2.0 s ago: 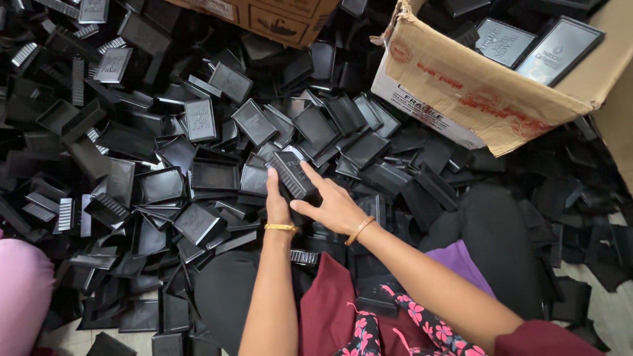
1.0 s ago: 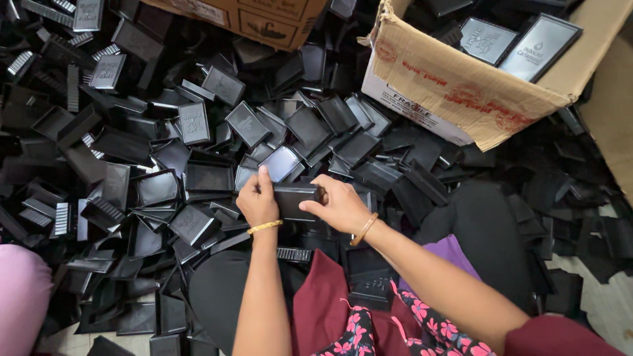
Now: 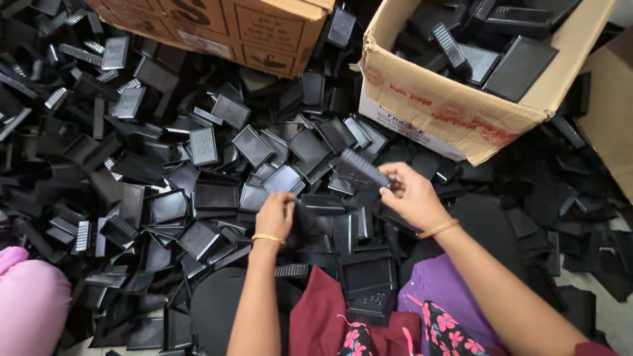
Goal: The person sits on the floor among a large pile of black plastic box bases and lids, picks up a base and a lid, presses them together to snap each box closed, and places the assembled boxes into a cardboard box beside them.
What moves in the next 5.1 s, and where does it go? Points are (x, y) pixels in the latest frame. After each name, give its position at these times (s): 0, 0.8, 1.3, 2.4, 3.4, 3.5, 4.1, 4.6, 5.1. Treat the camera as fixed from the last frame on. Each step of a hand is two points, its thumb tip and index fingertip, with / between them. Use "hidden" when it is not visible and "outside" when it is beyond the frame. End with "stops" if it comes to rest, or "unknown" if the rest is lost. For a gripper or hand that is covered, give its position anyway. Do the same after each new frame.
black plastic box: (366, 170) (340, 197) (357, 209) (491, 50) stops
black plastic box: hidden hidden hidden hidden (367, 209) (368, 204) (352, 172) (313, 195) (304, 197)
black plastic box base: hidden hidden hidden hidden (283, 190) (279, 190) (324, 184) (301, 185) hidden
left hand: (294, 199)/(294, 196) (303, 171)/(326, 163) (339, 184)/(348, 188) (320, 199)/(314, 191) (300, 200)/(286, 183) (294, 200)/(283, 187) (308, 188)/(305, 183) (298, 186)/(302, 182) (272, 188)/(295, 179)
right hand: (379, 194)/(381, 174) (344, 215)/(354, 179) (377, 206)/(361, 211) (356, 228)/(360, 203) (370, 232)/(374, 206) (374, 225)/(379, 199) (355, 186)/(355, 174) (326, 211)/(326, 187) (309, 222)/(313, 190)

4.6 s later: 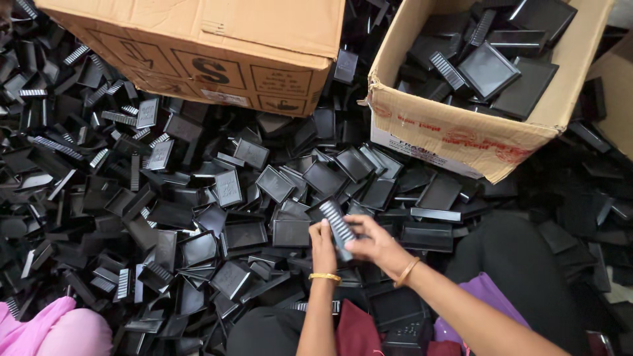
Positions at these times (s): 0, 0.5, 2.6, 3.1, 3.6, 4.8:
black plastic box: (335, 228) (327, 232) hidden hidden hidden (446, 74)
left hand: (319, 221)/(323, 216) (295, 226)/(316, 214) unknown
right hand: (350, 244)/(347, 220) (335, 257)/(335, 224) (472, 222)/(477, 207) (514, 236)/(514, 213) unknown

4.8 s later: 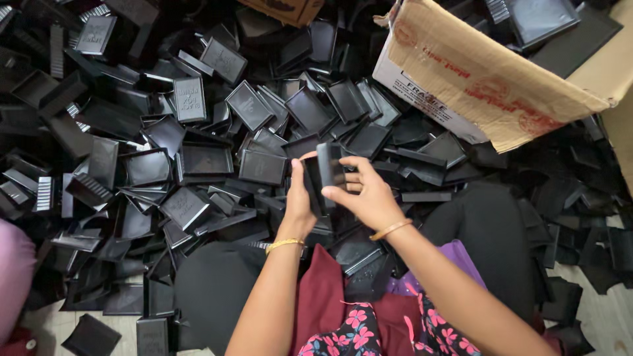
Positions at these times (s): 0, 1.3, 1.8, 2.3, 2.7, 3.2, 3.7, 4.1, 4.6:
black plastic box: (322, 179) (519, 14) stops
black plastic box: hidden (302, 177) (293, 181) (315, 180) (311, 178) (321, 183) hidden hidden hidden
black plastic box: hidden hidden hidden hidden hidden hidden (346, 188) (334, 171) (317, 187)
left hand: (293, 161)/(315, 154) (310, 173)/(298, 167) (273, 163)/(275, 147) (273, 157)/(297, 147) (286, 159)/(307, 150) (296, 151)/(291, 167) (294, 159)/(292, 146) (305, 164)/(298, 151) (254, 165)/(294, 154)
right hand: (327, 196)/(342, 163) (357, 219)/(324, 210) (360, 221)/(340, 212) (321, 198)/(334, 166) (310, 195)/(317, 176) (328, 187)/(344, 186) (339, 205)/(350, 168) (339, 198)/(353, 157) (323, 222)/(324, 173)

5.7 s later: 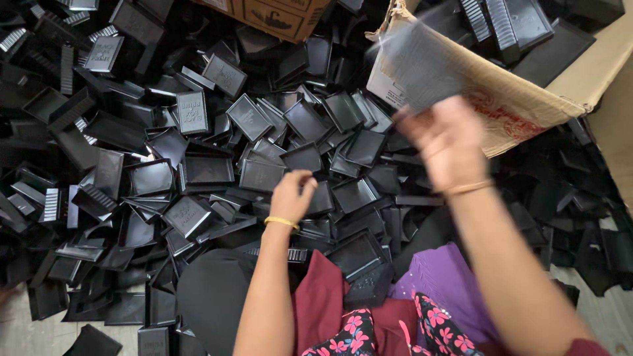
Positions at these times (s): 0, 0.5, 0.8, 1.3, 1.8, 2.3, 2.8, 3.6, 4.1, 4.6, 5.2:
black plastic box: hidden (316, 217) (311, 190) (321, 193) (313, 194) (311, 191) (323, 184) hidden hidden hidden hidden
black plastic box: hidden hidden hidden hidden hidden hidden hidden (287, 179) (311, 190) (315, 188) (313, 207)
left hand: (311, 180)/(311, 176) (313, 201)/(318, 193) (295, 167)/(302, 162) (289, 162)/(317, 156) (274, 164)/(303, 158) (284, 158)/(311, 159) (302, 161)/(305, 167) (278, 166)/(271, 148) (265, 159)/(296, 148) (275, 159)/(303, 147) (269, 155)/(294, 174)
right hand: (415, 121)/(411, 125) (369, 209)/(363, 204) (386, 161)/(388, 149) (323, 199)/(330, 167) (318, 213)/(322, 175) (321, 198)/(316, 176) (341, 184)/(355, 181) (369, 228)/(377, 207) (309, 208)/(324, 175) (310, 206)/(319, 173) (324, 202)/(319, 209)

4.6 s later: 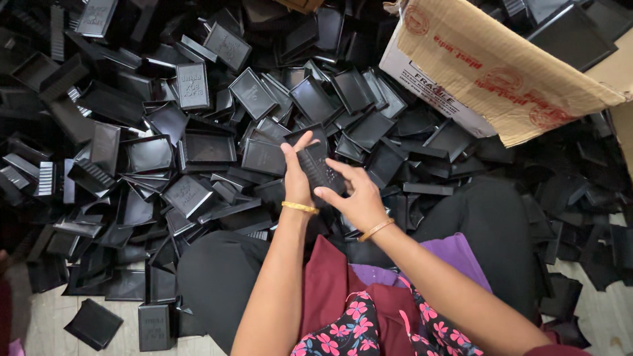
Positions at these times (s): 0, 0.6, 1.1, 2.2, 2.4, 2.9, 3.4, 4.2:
open cardboard box with red print: (508, 63) (508, 63) (508, 63) (508, 63) (508, 63) (508, 63) (508, 63) outside
black plastic box: (320, 172) (318, 192) (474, 47) outside stops
black plastic box: hidden hidden hidden (328, 164) (327, 169) (333, 179) (369, 154) hidden
left hand: (281, 141)/(310, 129) (275, 136)/(300, 156) (328, 162)/(322, 148) (292, 146)/(321, 138) (295, 146)/(322, 138) (310, 149)/(326, 151) (316, 152)/(327, 159) (312, 172)/(314, 165)
right hand: (316, 191)/(327, 157) (331, 187)/(325, 194) (463, 102)/(448, 97) (325, 169)/(338, 140) (321, 178)/(335, 151) (329, 177)/(324, 188) (386, 164)/(389, 159) (515, 54)/(502, 73)

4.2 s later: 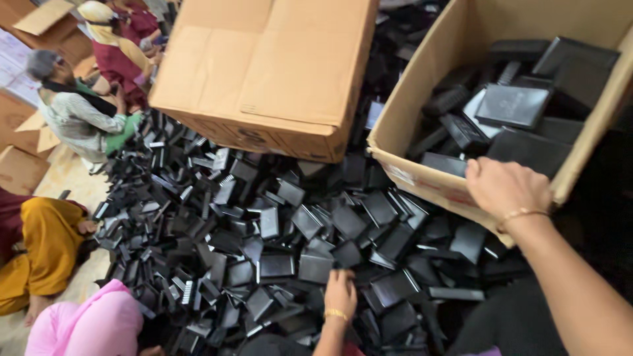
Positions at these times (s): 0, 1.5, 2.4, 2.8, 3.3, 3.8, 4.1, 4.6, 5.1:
open cardboard box with red print: (504, 114) (513, 112) (500, 131) (497, 131) stops
left hand: (353, 280)/(354, 273) (405, 271)/(382, 240) (384, 272)/(383, 253) (386, 274)/(383, 252) (394, 254)/(384, 229) (413, 266)/(401, 232) (421, 256)/(399, 232) (421, 273)/(417, 242) (419, 278)/(416, 245)
right hand: (472, 165)/(481, 177) (462, 169)/(470, 187) (467, 175)/(472, 194) (467, 177)/(469, 193) (466, 177)/(470, 197) (465, 175)/(469, 188) (464, 178)/(470, 190) (463, 180)/(475, 198) (462, 180)/(472, 189)

